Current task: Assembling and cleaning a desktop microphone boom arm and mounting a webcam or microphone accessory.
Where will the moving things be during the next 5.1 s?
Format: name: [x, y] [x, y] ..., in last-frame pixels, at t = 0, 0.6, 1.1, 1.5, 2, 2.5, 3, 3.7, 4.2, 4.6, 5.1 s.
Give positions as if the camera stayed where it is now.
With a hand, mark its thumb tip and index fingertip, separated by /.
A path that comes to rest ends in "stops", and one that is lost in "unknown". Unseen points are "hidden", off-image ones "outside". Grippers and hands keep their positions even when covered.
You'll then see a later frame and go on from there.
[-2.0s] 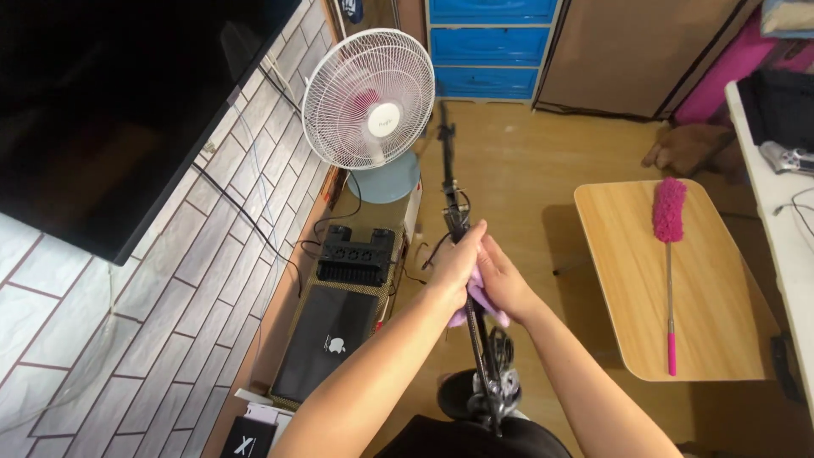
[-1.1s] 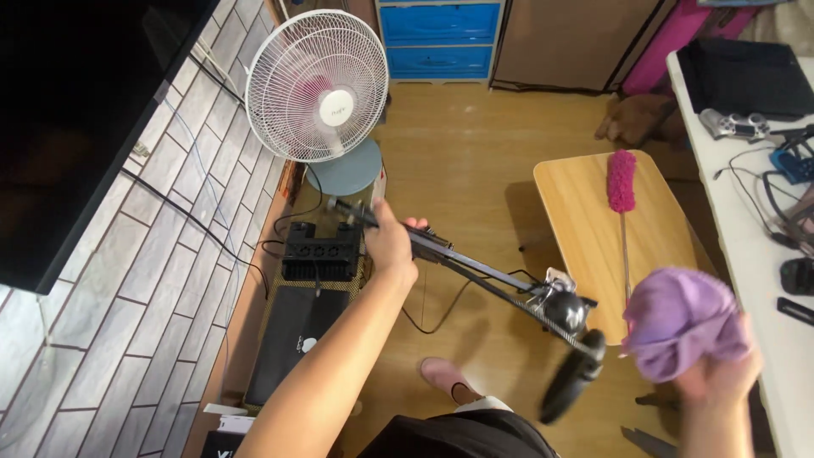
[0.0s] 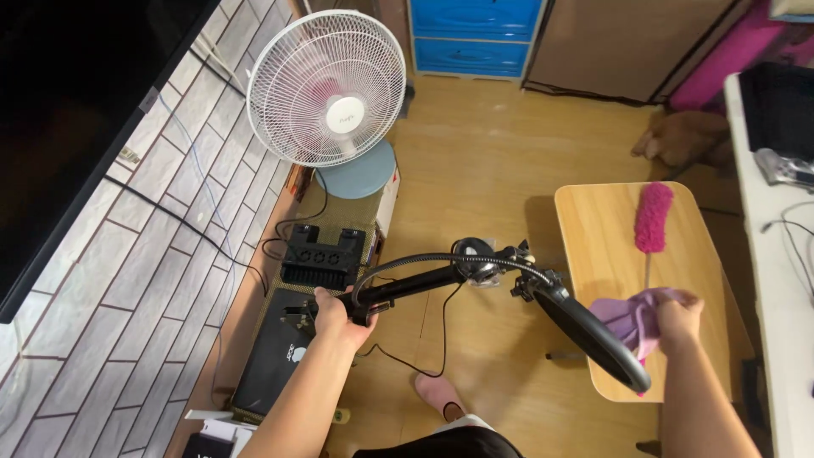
black microphone boom arm with pop filter: [439, 276] [413, 243] [303, 287] [193, 340] [29, 406] outside outside outside outside outside outside
purple cleaning cloth: [632, 321] [583, 299] hidden hidden hidden hidden hidden hidden hidden hidden hidden
white router with black X box on top: [214, 441] [214, 441] [214, 441] [214, 441] [214, 441] outside outside outside outside outside outside
thin black microphone cable: [440, 369] [412, 334] [324, 374] [222, 450] outside outside hidden hidden hidden hidden hidden
left hand: [317, 290]/[354, 289] [281, 306]/[310, 297] [185, 384]/[226, 354] outside/[207, 452] outside outside outside outside outside outside outside
right hand: [659, 290]/[681, 293] [421, 303]/[419, 284] [274, 278]/[277, 292] [171, 330]/[175, 337] [8, 397]/[15, 400] outside outside outside outside outside outside

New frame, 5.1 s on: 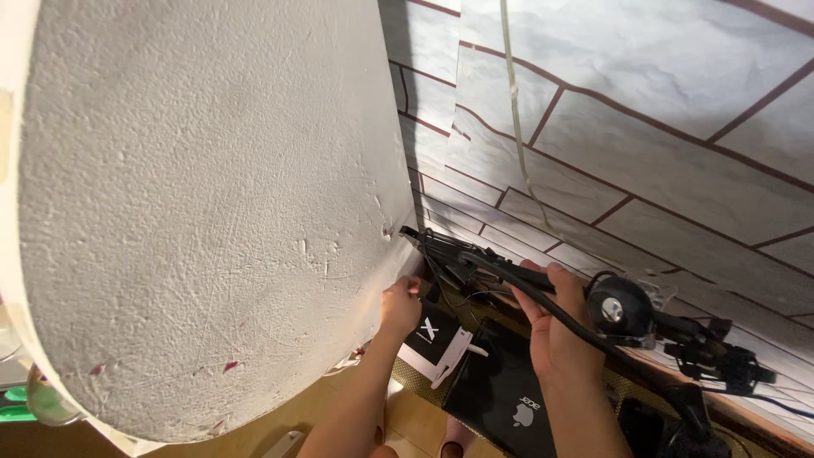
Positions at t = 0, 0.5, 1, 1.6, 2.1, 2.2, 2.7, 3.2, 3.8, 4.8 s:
black microphone boom arm with pop filter: [560, 288] [571, 297] [553, 295] [538, 282] [543, 283] [549, 284] [549, 267] [543, 281] [548, 272] [580, 303]
white router with black X box on top: [429, 337] [421, 326] [418, 322] [414, 297] [414, 297] [414, 297] [414, 297] [427, 314] [421, 315] [423, 331]
left hand: [410, 288]/[414, 280] [443, 345]/[448, 325] [462, 338]/[454, 315] [478, 304]/[470, 310] [475, 316]/[471, 306] [477, 310]/[471, 306] [480, 322]/[478, 308] [423, 361]/[447, 306] [427, 338]/[459, 300] [404, 335]/[400, 342]
right hand: [555, 268]/[549, 270] [561, 272]/[554, 274] [549, 274]/[543, 277] [532, 257]/[524, 269] [553, 256]/[535, 273] [561, 255]/[543, 270] [540, 245]/[531, 253] [516, 273]/[506, 263] [529, 262]/[521, 260] [526, 298]/[538, 272]

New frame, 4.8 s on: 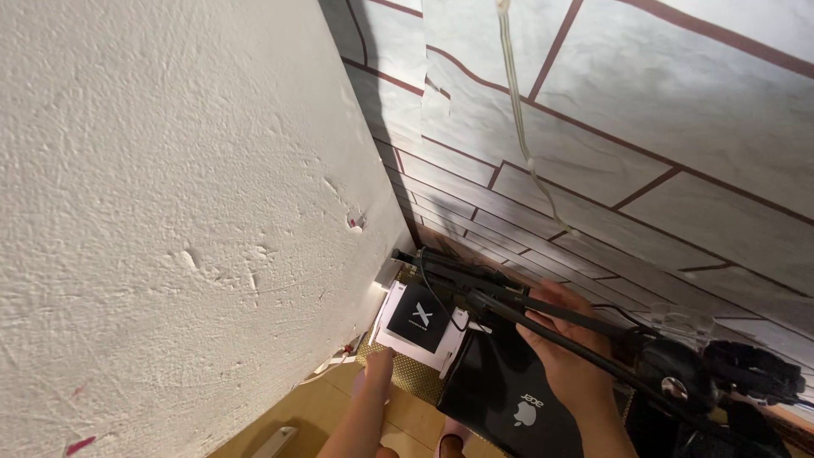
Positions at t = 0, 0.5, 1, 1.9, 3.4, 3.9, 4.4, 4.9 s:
black microphone boom arm with pop filter: [591, 327] [605, 346] [586, 331] [738, 411] [572, 376] [584, 343] [596, 344] [601, 360]
left hand: [393, 348]/[390, 354] [400, 297]/[388, 276] [424, 284]/[433, 261] outside [439, 351]/[436, 318] [438, 349]/[462, 272] [433, 324]/[472, 255] [450, 320]/[470, 254]
right hand: [527, 320]/[540, 288] [541, 351]/[541, 344] outside outside outside outside outside outside

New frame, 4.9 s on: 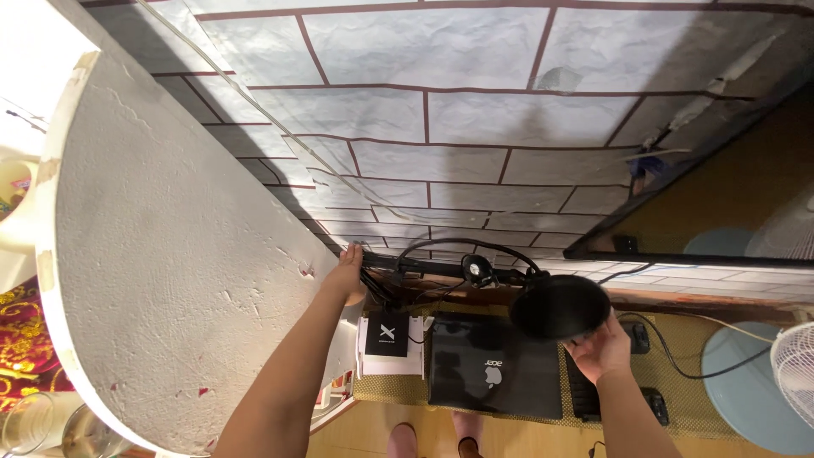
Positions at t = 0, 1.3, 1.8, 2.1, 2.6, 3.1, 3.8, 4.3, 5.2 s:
black microphone boom arm with pop filter: [455, 270] [459, 284] [461, 285] [461, 285] [461, 285] [461, 285] [461, 285] [461, 285] [461, 297]
thin black microphone cable: hidden [426, 334] [376, 281] [383, 253] [389, 296] [404, 336] [381, 355] [395, 326] [408, 286]
left hand: [360, 286]/[357, 244] [358, 280]/[346, 285] [356, 259]/[357, 267] [372, 224]/[372, 234] [352, 265]/[368, 265] [365, 443]/[341, 402] [382, 313]/[383, 299] [379, 309]/[375, 306] [400, 274]/[395, 271]
right hand: [605, 311]/[582, 305] [616, 409]/[613, 411] [609, 450]/[600, 448] [568, 419]/[566, 412] [462, 344]/[466, 333] [430, 352]/[431, 338] [418, 364]/[422, 363] [478, 342]/[501, 305] [472, 315]/[482, 282]

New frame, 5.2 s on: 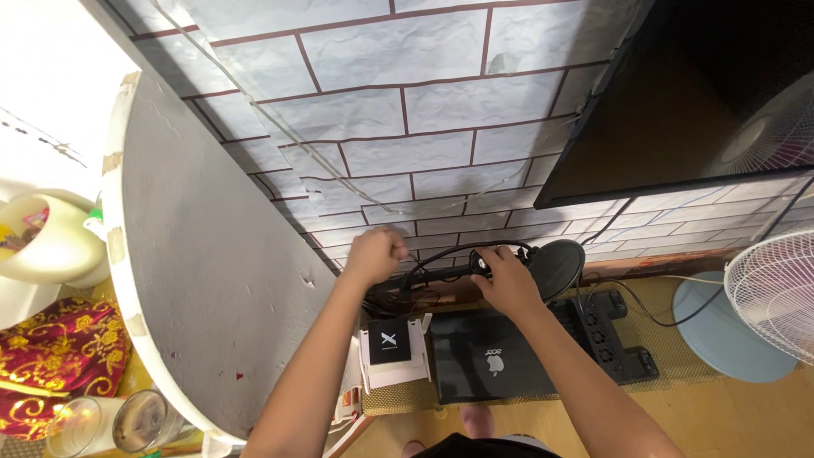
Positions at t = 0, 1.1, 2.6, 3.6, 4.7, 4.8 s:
black microphone boom arm with pop filter: [460, 271] [458, 270] [466, 259] [465, 294] stops
thin black microphone cable: [413, 265] [432, 277] [428, 278] [443, 285] [457, 309] [455, 304]
left hand: [404, 254]/[399, 253] [433, 241]/[434, 254] [397, 253]/[404, 253] [431, 274]/[437, 250] [409, 326]/[405, 304] [385, 325]/[384, 314]
right hand: [474, 278]/[478, 248] [447, 271]/[442, 284] [454, 279]/[459, 284] [466, 289]/[472, 300] [475, 316]/[472, 317] [476, 319]/[480, 320]

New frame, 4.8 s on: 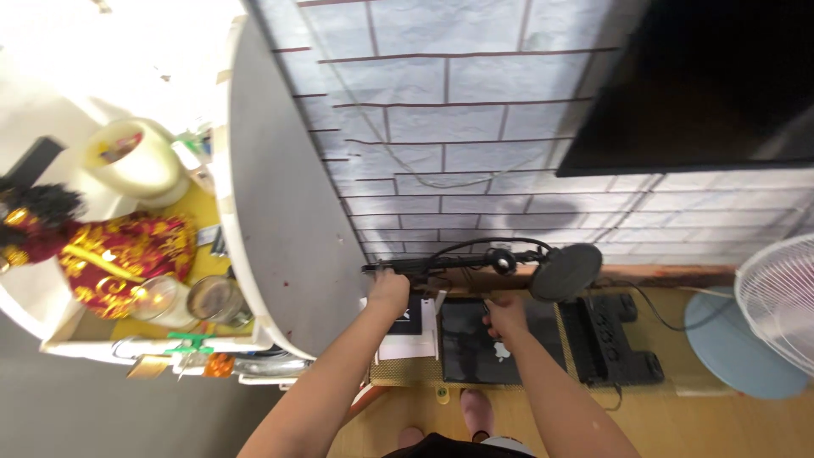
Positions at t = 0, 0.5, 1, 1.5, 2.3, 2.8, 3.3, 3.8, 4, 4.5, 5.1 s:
thin black microphone cable: [468, 282] [461, 289] [495, 361] [493, 380] [473, 389] [455, 400] outside [475, 371] [476, 361] [473, 362] [487, 320]
left hand: [400, 295]/[399, 285] [455, 266]/[461, 250] [456, 282]/[452, 276] [437, 295]/[436, 296] [463, 290]/[461, 276] [463, 337]/[480, 332] [472, 386]/[464, 396] [480, 270]/[486, 271] [486, 270]/[490, 271] [475, 277]/[475, 286] [473, 327]/[489, 330]
right hand: [487, 298]/[491, 301] [483, 296]/[482, 312] [509, 393]/[509, 407] [501, 405]/[494, 403] [467, 434]/[462, 457] [482, 438]/[472, 450] [523, 420]/[510, 445] [478, 413]/[472, 444] [483, 397]/[479, 427] [519, 342]/[498, 348] [539, 289]/[531, 285]

